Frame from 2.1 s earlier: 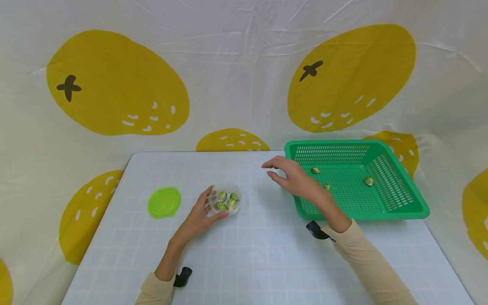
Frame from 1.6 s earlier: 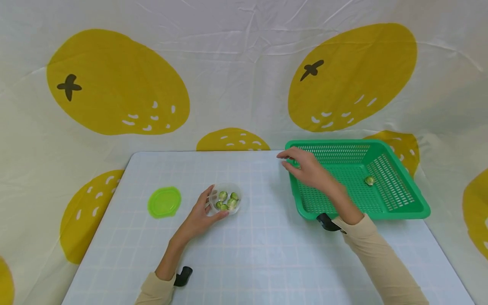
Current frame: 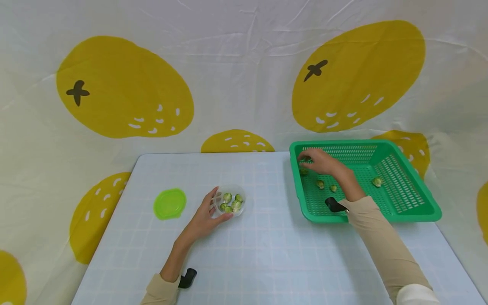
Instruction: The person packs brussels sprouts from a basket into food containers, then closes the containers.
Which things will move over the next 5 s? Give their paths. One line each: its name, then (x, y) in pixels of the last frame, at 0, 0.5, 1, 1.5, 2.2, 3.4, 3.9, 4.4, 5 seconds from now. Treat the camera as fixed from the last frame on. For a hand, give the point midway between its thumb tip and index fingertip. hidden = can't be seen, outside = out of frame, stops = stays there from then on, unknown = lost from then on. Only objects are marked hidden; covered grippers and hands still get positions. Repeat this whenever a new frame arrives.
green brussels sprout: (303, 171) (303, 170) (303, 170) (303, 171) (302, 169) (299, 164) (292, 166) (278, 169) (258, 175)
right hand: (299, 164) (300, 168) (301, 169) (302, 171) (302, 168) (300, 165) (291, 169) (276, 172) (256, 178)

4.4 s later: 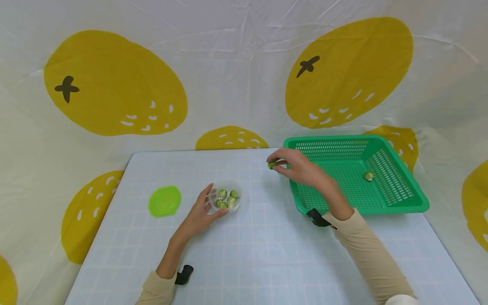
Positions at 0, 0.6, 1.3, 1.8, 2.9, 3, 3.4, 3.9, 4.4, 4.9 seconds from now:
green brussels sprout: (272, 164) (253, 171) (234, 183) (226, 191) (220, 198) (221, 198) stops
right hand: (271, 168) (250, 174) (231, 187) (223, 193) (217, 200) (217, 200) (222, 195) (242, 185) (276, 172) (302, 166)

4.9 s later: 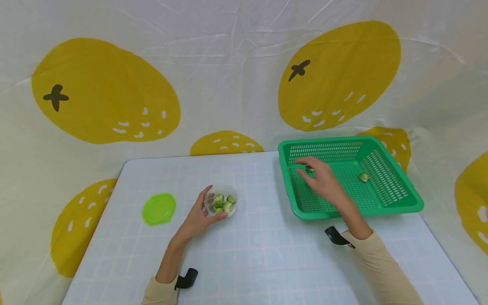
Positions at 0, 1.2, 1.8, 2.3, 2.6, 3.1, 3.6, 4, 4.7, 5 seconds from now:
pale green brussels sprout: hidden (309, 182) (309, 183) (310, 184) (309, 185) (305, 183) (302, 175) (302, 168) (294, 167) (287, 169)
right hand: (296, 168) (305, 183) (307, 185) (308, 187) (307, 187) (304, 185) (302, 176) (302, 170) (294, 169) (288, 171)

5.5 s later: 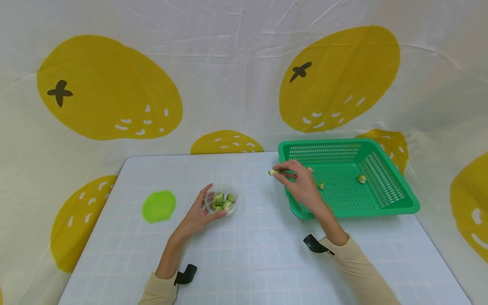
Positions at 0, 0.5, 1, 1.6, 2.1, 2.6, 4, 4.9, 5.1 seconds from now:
pale green brussels sprout: (273, 172) (256, 175) (243, 180) (233, 188) (229, 191) (226, 194) stops
right hand: (274, 174) (256, 178) (242, 182) (230, 190) (226, 194) (223, 196) (230, 196) (258, 177) (265, 173)

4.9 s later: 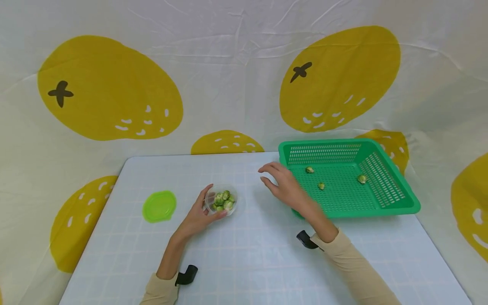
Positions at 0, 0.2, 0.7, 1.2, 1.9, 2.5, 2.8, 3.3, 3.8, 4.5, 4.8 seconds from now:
right hand: (259, 177) (266, 174) (282, 165) (294, 159) (303, 155) (305, 159) (307, 163) (308, 169) (307, 170) (307, 165) (306, 163)

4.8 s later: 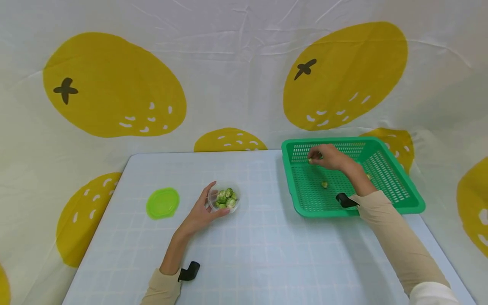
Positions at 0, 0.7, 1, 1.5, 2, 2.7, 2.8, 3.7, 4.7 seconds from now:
small green brussels sprout: (311, 160) (305, 159) (301, 159) (291, 165) (276, 169) (257, 175) (254, 176) (236, 185) (225, 197)
right hand: (310, 162) (303, 161) (299, 162) (289, 166) (275, 172) (255, 179) (252, 179) (232, 189) (222, 200)

